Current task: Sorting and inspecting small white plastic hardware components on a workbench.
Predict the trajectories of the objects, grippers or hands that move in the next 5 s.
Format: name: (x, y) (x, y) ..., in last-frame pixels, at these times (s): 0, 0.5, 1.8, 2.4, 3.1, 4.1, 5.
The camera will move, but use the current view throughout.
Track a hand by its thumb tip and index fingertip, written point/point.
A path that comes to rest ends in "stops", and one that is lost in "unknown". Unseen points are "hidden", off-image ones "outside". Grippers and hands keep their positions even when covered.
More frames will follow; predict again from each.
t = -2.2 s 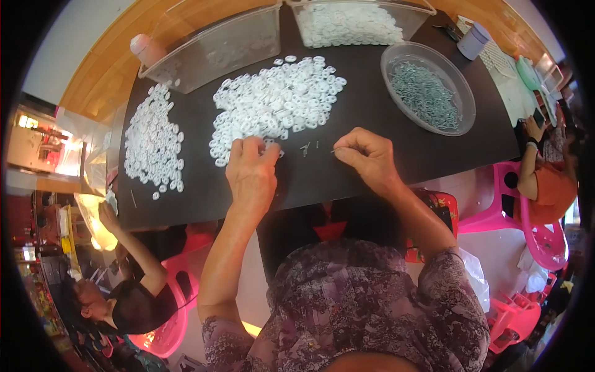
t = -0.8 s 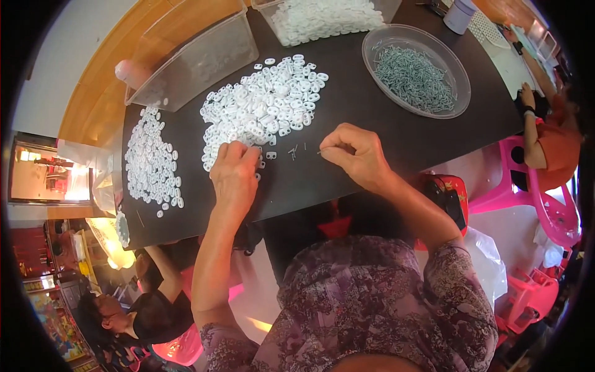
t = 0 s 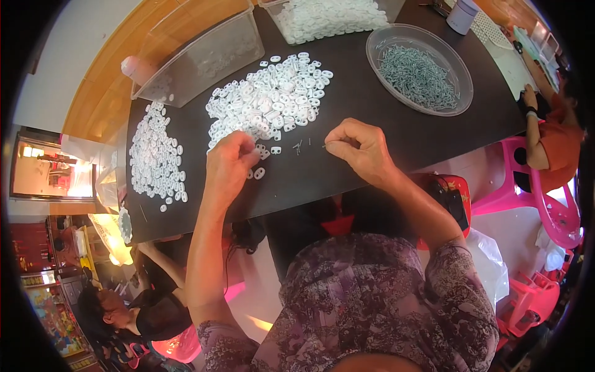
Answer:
white two-hole plastic insert: hidden hidden (265, 154) (265, 154) hidden (273, 189) (261, 191)
small metal spring: (324, 146) (325, 144) (293, 180) (318, 168) (312, 172) hidden (275, 190)
left hand: (255, 156)/(250, 148) (266, 167)/(264, 160) (276, 181)/(274, 173) (263, 162)/(264, 153) (253, 157)/(255, 150) (264, 191)/(267, 186) (263, 190)/(261, 181)
right hand: (332, 147)/(333, 144) (332, 146)/(333, 144) (300, 182)/(300, 179) (326, 171)/(326, 169) (320, 171)/(320, 170) (285, 188)/(287, 185) (284, 190)/(285, 189)

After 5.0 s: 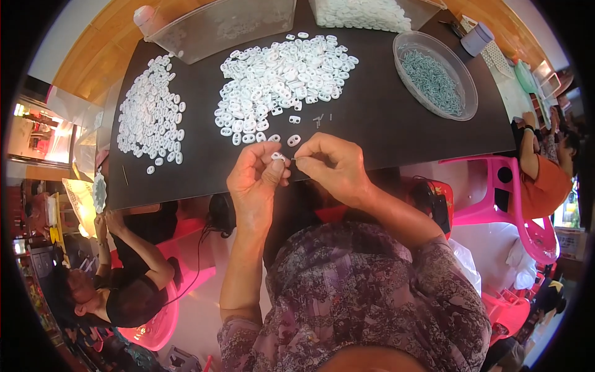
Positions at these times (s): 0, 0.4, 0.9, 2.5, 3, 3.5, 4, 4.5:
white oval plastic piece: (294, 140) (294, 140) (294, 140) (291, 146) (290, 154) (287, 154) (284, 155) (282, 158)
white two-hole plastic insert: (278, 157) (281, 162) (282, 163) (267, 164) (269, 164) (274, 168) stops
small metal spring: (293, 159) (288, 163) (287, 163) (275, 162) (277, 162) (281, 164) stops
left hand: (282, 156)/(278, 147) (286, 163)/(286, 159) (286, 163)/(285, 160) (269, 167)/(268, 155) (272, 165)/(269, 152) (278, 170)/(275, 158) stops
right hand: (302, 160)/(304, 158) (297, 162)/(297, 163) (294, 164)/(294, 164) (305, 148)/(304, 147) (295, 152)/(292, 146) (293, 150)/(288, 148) (291, 150)/(287, 148) (291, 155)/(286, 152)

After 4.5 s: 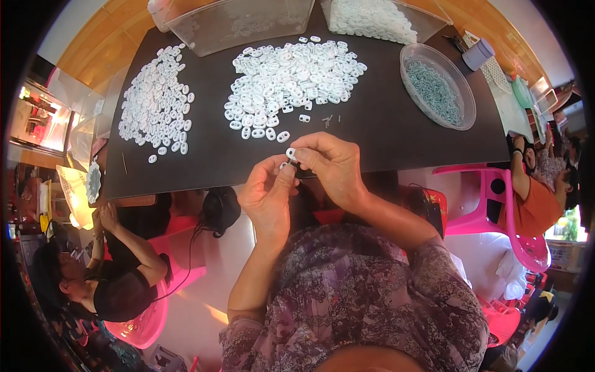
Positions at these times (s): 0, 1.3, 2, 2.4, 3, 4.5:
white oval plastic piece: (292, 153) (296, 159) (296, 162) (295, 164) (293, 168) hidden
white two-hole plastic insert: (284, 166) (294, 167) (296, 169) (295, 168) (293, 172) hidden
left hand: (290, 165)/(286, 157) (286, 162)/(286, 150) (289, 167)/(288, 150) (286, 169)/(286, 155) (280, 173)/(281, 162) (294, 121)/(298, 116)
right hand: (300, 152)/(295, 149) (300, 169)/(300, 153) (299, 174)/(301, 156) (296, 177)/(300, 156) (294, 180)/(300, 160) outside

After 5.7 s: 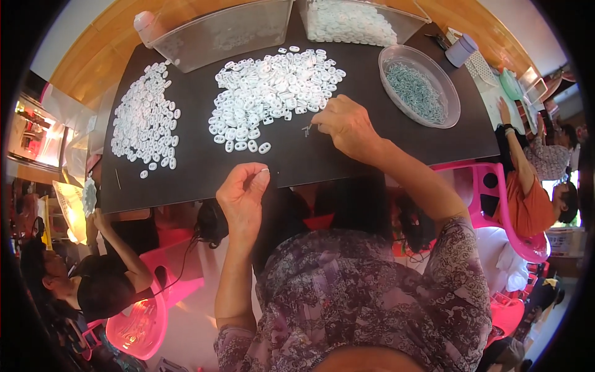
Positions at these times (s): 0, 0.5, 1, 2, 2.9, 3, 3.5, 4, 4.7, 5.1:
small metal spring: hidden hidden (282, 167) (279, 171) (268, 172) (266, 172) (260, 172) (264, 168) (267, 170) hidden
white oval plastic piece: (264, 148) (264, 148) (264, 148) (264, 148) (264, 148) (264, 148) (263, 149) (272, 154) (269, 162) (265, 167)
left hand: (265, 171)/(262, 169) (269, 169)/(267, 167) (274, 167)/(276, 165) (276, 173)/(277, 172) (270, 176)/(270, 174) (269, 176)/(269, 174) (253, 175)/(253, 169) (257, 173)/(255, 164) (264, 174)/(263, 168) (264, 172)/(261, 163)
right hand: (323, 125)/(319, 123) (322, 128)/(324, 127) (292, 165)/(289, 156) (284, 172)/(285, 163) (279, 173)/(282, 173) (278, 173)/(281, 173) (274, 147)/(271, 145) (276, 153)/(273, 145) (276, 160)/(274, 155) (275, 164)/(272, 163)

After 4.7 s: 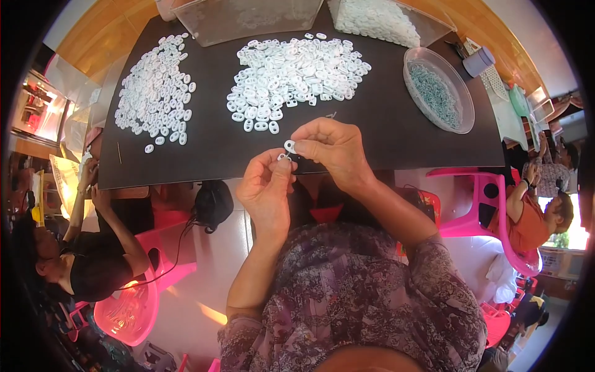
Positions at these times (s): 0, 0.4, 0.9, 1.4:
white two-hole plastic insert: (283, 157) (282, 156) (292, 156) (298, 157)
left hand: (284, 158)/(283, 152) (286, 156)/(282, 147) (295, 159)/(291, 140) (289, 155)/(289, 144)
right hand: (299, 144)/(296, 139) (297, 149)/(294, 147) (303, 151)/(297, 150) (303, 161)/(302, 145)

